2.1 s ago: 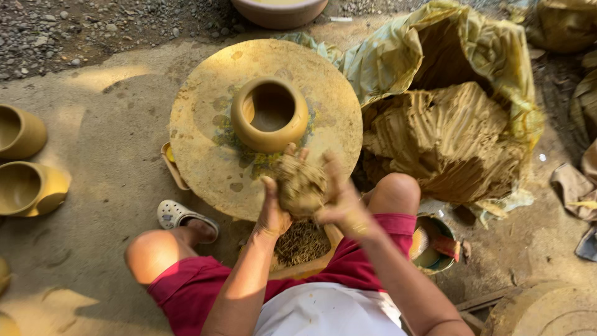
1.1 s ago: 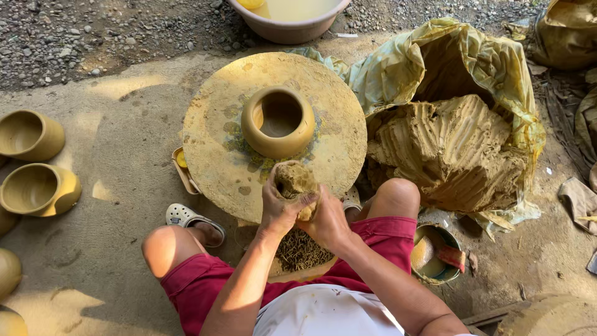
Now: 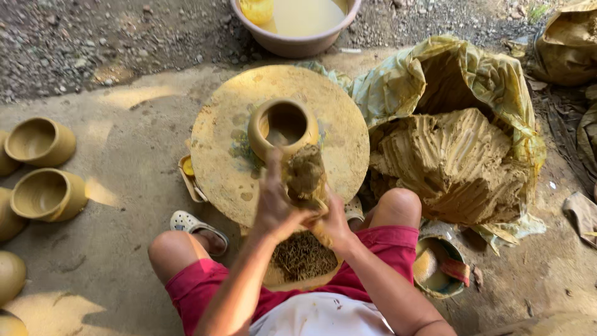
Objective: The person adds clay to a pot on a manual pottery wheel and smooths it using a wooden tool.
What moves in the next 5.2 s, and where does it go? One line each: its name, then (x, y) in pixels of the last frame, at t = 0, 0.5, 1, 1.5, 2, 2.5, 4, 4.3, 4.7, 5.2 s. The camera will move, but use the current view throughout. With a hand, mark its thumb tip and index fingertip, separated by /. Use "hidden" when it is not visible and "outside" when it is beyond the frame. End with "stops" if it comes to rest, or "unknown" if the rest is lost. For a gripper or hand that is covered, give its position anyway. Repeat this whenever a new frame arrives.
lump of clay rolled into a coil: (306, 179) (324, 207) (324, 178) (332, 158) (339, 146) (331, 152) (335, 163) (341, 161) (324, 172) (324, 173)
left hand: (326, 198)/(281, 141) (344, 225)/(339, 187) (342, 216)/(334, 182) (336, 204)/(321, 152) (338, 202)/(309, 155) (341, 207)/(325, 171) (352, 228)/(337, 169) (346, 234)/(341, 197) (335, 236)/(279, 155) (333, 211)/(309, 135)
right hand: (291, 216)/(296, 186) (321, 217)/(298, 166) (313, 203)/(300, 141) (304, 158)/(337, 111) (328, 142)/(349, 86) (316, 165)/(318, 103) (315, 134)/(325, 88) (325, 125)/(336, 78) (288, 163)/(291, 111) (295, 176)/(292, 132)

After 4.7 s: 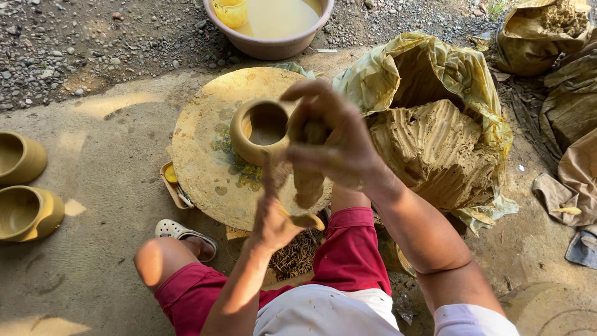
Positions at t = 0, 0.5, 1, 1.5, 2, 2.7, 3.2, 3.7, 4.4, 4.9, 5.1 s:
lump of clay rolled into a coil: (311, 163) (311, 164) (313, 152) (320, 150) (330, 138) (368, 112) (340, 99) (336, 102) (335, 99) (326, 84) (322, 82)
left hand: (325, 227)/(265, 150) (322, 201)/(294, 130) (333, 211)/(300, 144) (334, 227)/(324, 173) (342, 222)/(338, 185) (319, 198)/(311, 168) (273, 148)/(280, 124) (274, 140)/(272, 116) (272, 157)/(272, 110) (277, 155)/(277, 113) (286, 150)/(276, 97)
right hand: (275, 156)/(275, 104) (283, 168)/(277, 124) (285, 132)/(287, 86) (297, 112)/(300, 63) (324, 84)/(330, 34) (424, 14)/outside (394, 29)/(409, 18) (389, 38)/(402, 27) (379, 33)/(391, 19) (350, 11)/outside (345, 9)/outside

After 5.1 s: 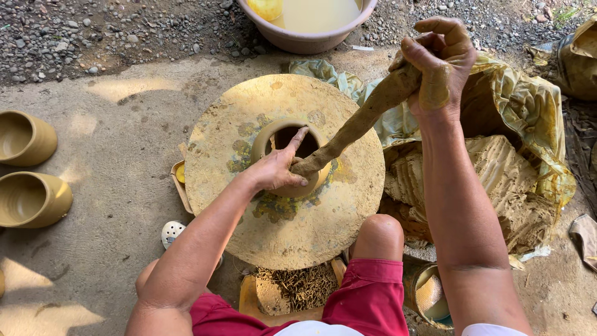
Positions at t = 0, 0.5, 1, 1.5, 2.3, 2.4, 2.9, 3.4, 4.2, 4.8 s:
lump of clay rolled into a coil: (361, 121) (345, 113) (342, 107) (339, 111) (340, 116) (339, 118) (333, 126) (330, 135) (324, 140) (318, 145)
left hand: (308, 184)/(304, 124) (311, 178)/(297, 121) (320, 172)/(302, 118) (222, 201)/(194, 199) (297, 183)/(306, 130) (297, 185)/(306, 128) (301, 181)/(304, 124) (295, 184)/(305, 131) (293, 187)/(301, 131) (295, 191)/(301, 130)
right hand: (406, 45)/(421, 29) (377, 32)/(388, 17) (368, 21)/(381, 12) (364, 29)/(374, 17) (360, 53)/(370, 42) (358, 54)/(369, 44) (354, 63)/(365, 54) (353, 81)/(361, 75) (342, 93)/(348, 89) (336, 101)/(343, 98)

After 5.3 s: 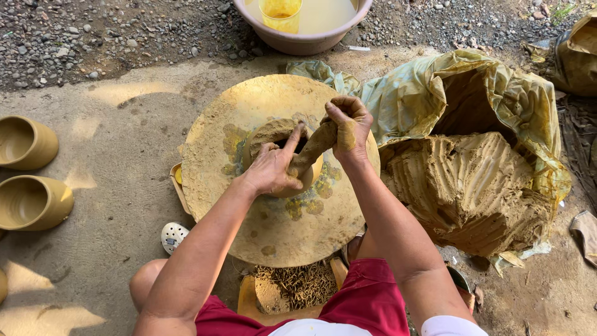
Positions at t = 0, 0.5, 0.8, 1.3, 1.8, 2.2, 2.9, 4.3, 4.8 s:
left hand: (300, 186)/(298, 123) (299, 185)/(294, 125) (299, 185)/(296, 130) (307, 181)/(299, 122) (299, 176)/(293, 122) (302, 182)/(298, 124) (303, 179)/(297, 121) (308, 176)/(302, 115) (219, 142)/(189, 113)
right hand: (328, 105)/(334, 103) (315, 141)/(317, 115) (314, 143)/(316, 122) (314, 143)/(320, 125) (319, 161)/(301, 147) (333, 151)/(331, 148) (339, 154)/(359, 136) (339, 177)/(362, 165) (345, 158)/(345, 148)

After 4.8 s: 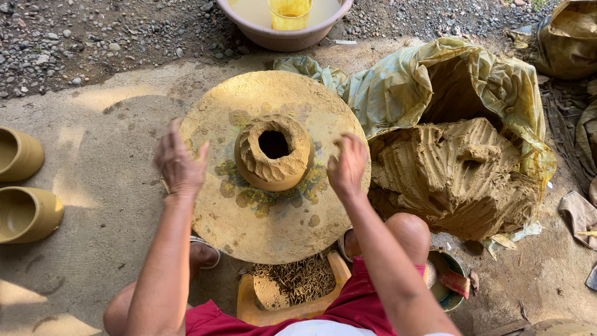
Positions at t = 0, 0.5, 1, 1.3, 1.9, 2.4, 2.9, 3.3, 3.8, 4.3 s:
left hand: (210, 143)/(178, 116) (199, 195)/(189, 193) (302, 255)/(291, 258) (322, 276)/(315, 263) (322, 280)/(314, 267) (322, 283)/(314, 275) (202, 206)/(168, 207) (208, 216)/(180, 222) (285, 179)/(256, 143) (279, 138)/(283, 96)
right hand: (337, 153)/(336, 143) (315, 145)/(313, 140) (313, 152)/(310, 145) (313, 153)/(311, 150) (315, 153)/(313, 150) (316, 154)/(314, 152) (311, 187)/(305, 183) (427, 143)/(438, 122) (357, 157)/(357, 140) (323, 209)/(334, 189)

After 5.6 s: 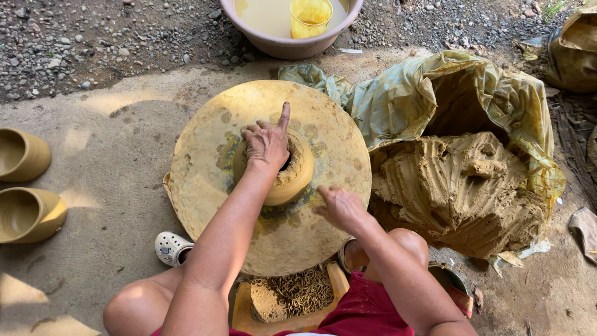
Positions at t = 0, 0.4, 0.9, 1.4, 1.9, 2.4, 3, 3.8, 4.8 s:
left hand: (280, 143)/(284, 101) (283, 129)/(293, 96) (278, 131)/(293, 101) (272, 134)/(285, 101) (273, 140)/(279, 102) (278, 143)/(276, 96) (271, 140)/(271, 97) stops
right hand: (313, 212)/(322, 193) (312, 230)/(318, 208) (319, 206)/(326, 188) (306, 219)/(311, 200) (306, 226)/(311, 202) (305, 225)/(314, 201) (311, 220)/(316, 196) (311, 210)/(319, 189) (314, 209)/(323, 192)

